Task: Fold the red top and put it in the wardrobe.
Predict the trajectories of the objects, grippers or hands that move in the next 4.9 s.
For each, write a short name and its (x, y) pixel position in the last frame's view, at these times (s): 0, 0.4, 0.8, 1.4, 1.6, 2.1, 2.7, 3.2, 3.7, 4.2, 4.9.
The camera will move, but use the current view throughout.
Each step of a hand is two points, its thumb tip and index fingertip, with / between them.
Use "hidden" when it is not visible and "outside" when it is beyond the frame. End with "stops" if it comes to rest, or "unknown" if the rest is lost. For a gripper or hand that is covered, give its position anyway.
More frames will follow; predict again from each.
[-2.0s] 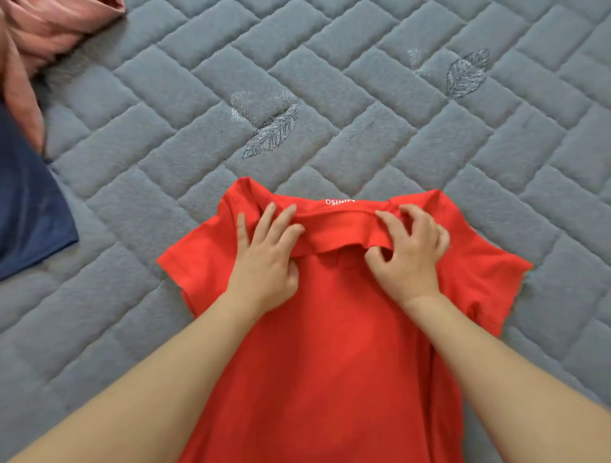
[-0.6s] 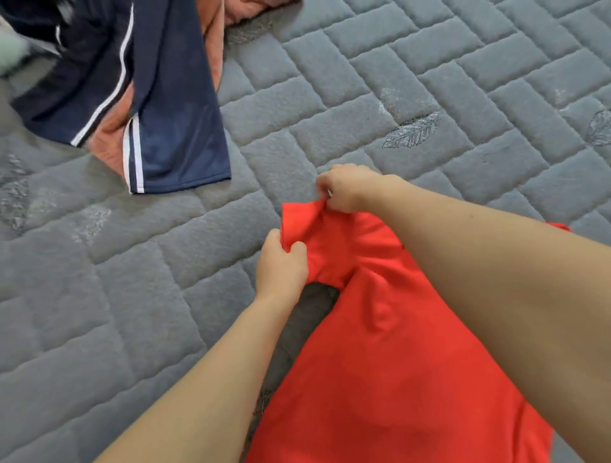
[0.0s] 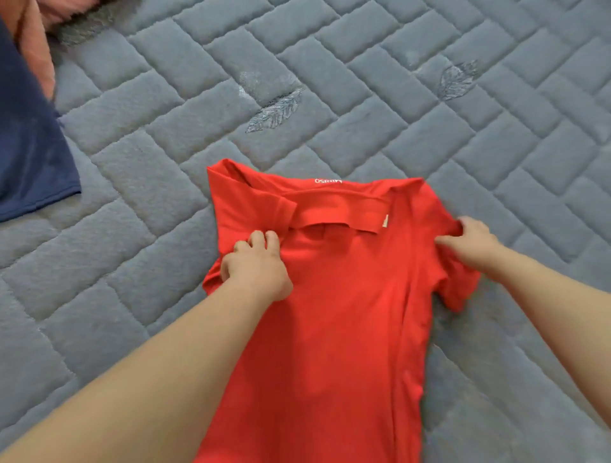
red short-sleeved top: (325, 334) (312, 323) (326, 323) (307, 339) (305, 337) (317, 301) (325, 261) (328, 250) (328, 255) (345, 256) (329, 249)
left hand: (283, 275)/(264, 233) (442, 311)/(443, 277) (392, 274)/(407, 283) (225, 377)/(160, 376) (210, 447)/(172, 451) (195, 238)/(214, 249) (250, 191)/(230, 193) (211, 185)/(206, 189) (287, 192)/(288, 174) (334, 188)/(326, 185) (243, 216)/(226, 224)
right hand: (433, 241)/(453, 225) (488, 248)/(499, 246) (460, 205)/(443, 212) (382, 401)/(388, 398) outside (456, 291)/(435, 284) (396, 218)/(398, 218) (435, 209)/(459, 189) (362, 207)/(367, 190) (417, 232)/(419, 221) (401, 264)/(422, 261)

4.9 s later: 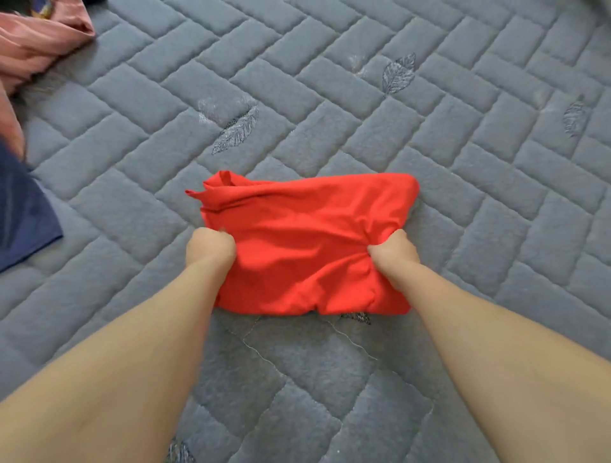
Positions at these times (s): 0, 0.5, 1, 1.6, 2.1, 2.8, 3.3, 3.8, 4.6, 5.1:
red short-sleeved top: (305, 246) (311, 243) (320, 244) (309, 247) (278, 261) outside (275, 278) (285, 286) (247, 252) (241, 247)
left hand: (219, 232)/(205, 242) (242, 188)/(210, 172) (222, 180)/(222, 177) (208, 215)/(208, 218) (214, 317)/(221, 304) outside (313, 411)/(315, 398) (305, 424)/(304, 409) (200, 294)/(200, 304) (159, 233)/(161, 242)
right hand: (374, 248)/(394, 241) (285, 271)/(299, 243) (222, 307)/(243, 278) (195, 341)/(204, 332) (219, 214)/(230, 200) outside (411, 305)/(395, 303) (414, 306)/(407, 305) (310, 197)/(311, 193) (247, 157)/(255, 153)

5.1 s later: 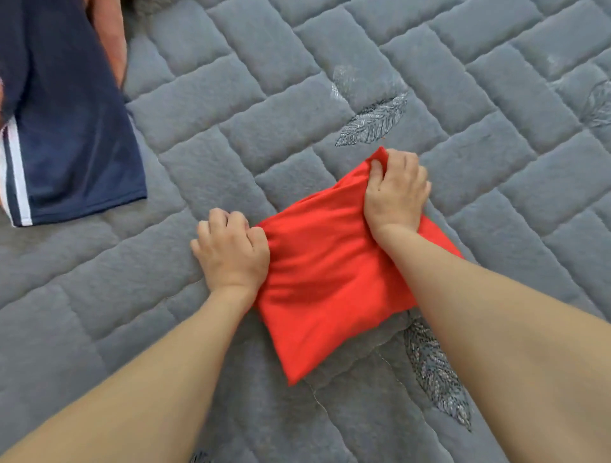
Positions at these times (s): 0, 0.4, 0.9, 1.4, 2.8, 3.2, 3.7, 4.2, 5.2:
red short-sleeved top: (334, 272) (333, 270) (339, 262) (435, 317) hidden hidden hidden hidden hidden
left hand: (250, 229)/(245, 235) (259, 223)/(249, 241) (285, 229)/(264, 225) (402, 270)/(396, 259) unknown
right hand: (376, 163)/(384, 158) (376, 157)/(385, 150) (373, 157)/(391, 151) (606, 333)/(609, 351) unknown

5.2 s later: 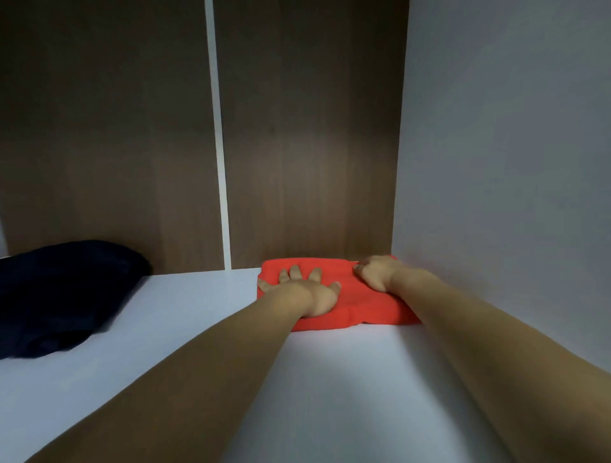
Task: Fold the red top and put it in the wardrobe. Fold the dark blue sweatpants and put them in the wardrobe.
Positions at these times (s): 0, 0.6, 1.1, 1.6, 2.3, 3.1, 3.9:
red short-sleeved top: (346, 294) (348, 284) (360, 284) outside outside hidden hidden
left hand: (336, 282)/(316, 265) (338, 273)/(318, 259) (331, 259)/(316, 250) (398, 296)/(376, 224) unknown
right hand: (360, 266)/(362, 271) (358, 259)/(360, 263) (377, 251)/(380, 238) outside unknown

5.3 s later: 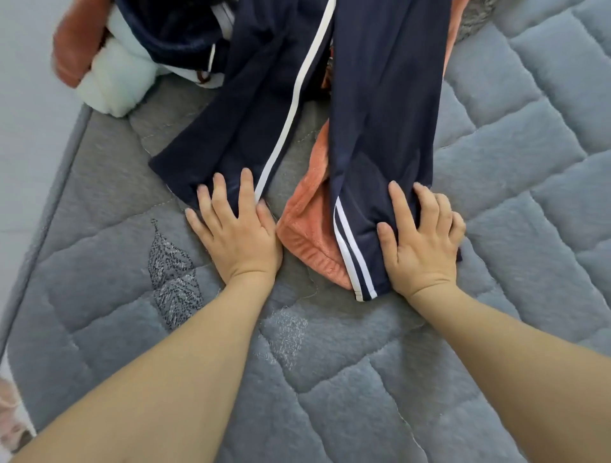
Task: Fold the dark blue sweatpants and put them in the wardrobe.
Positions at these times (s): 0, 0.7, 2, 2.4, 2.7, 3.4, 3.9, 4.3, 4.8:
dark blue sweatpants with white stripes: (368, 86) (513, 234) (446, 435) (415, 456) (432, 434) (587, 312) (591, 342) (594, 380) outside
left hand: (257, 202)/(244, 175) outside (338, 446)/(333, 448) (342, 357)/(351, 351) (340, 291)/(344, 278) (449, 402)/(415, 352) (568, 449)/(564, 451) (596, 456)/(569, 427) outside
right hand: (385, 219)/(396, 184) outside (503, 430)/(487, 405) (461, 358)/(454, 347) (548, 328)/(532, 310) (581, 429)/(602, 428) outside outside outside

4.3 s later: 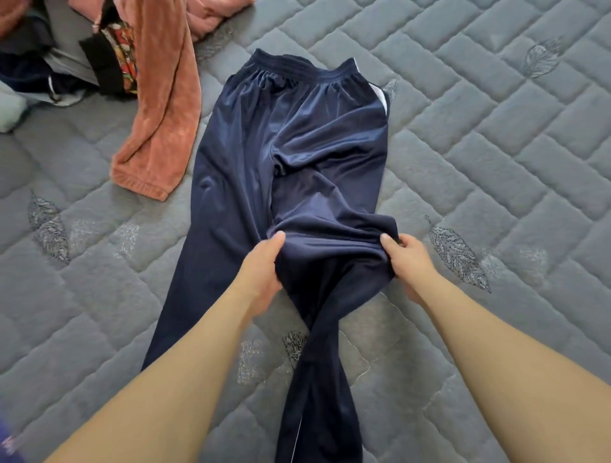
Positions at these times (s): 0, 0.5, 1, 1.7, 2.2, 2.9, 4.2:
dark blue sweatpants with white stripes: (277, 196) (276, 202) (283, 199) (288, 206) (279, 213) (212, 198) (198, 196)
left hand: (286, 236)/(294, 238) (282, 244)/(288, 262) (337, 340)/(331, 348) (339, 375)/(326, 368) (203, 320)/(187, 305) (49, 325)/(122, 300) (44, 415)/(79, 388)
right hand: (381, 235)/(378, 244) (383, 258)/(377, 247) (374, 283)/(375, 282) (389, 315)/(393, 316) (329, 309)/(321, 297) (175, 229)/(167, 228) (143, 273)/(160, 266)

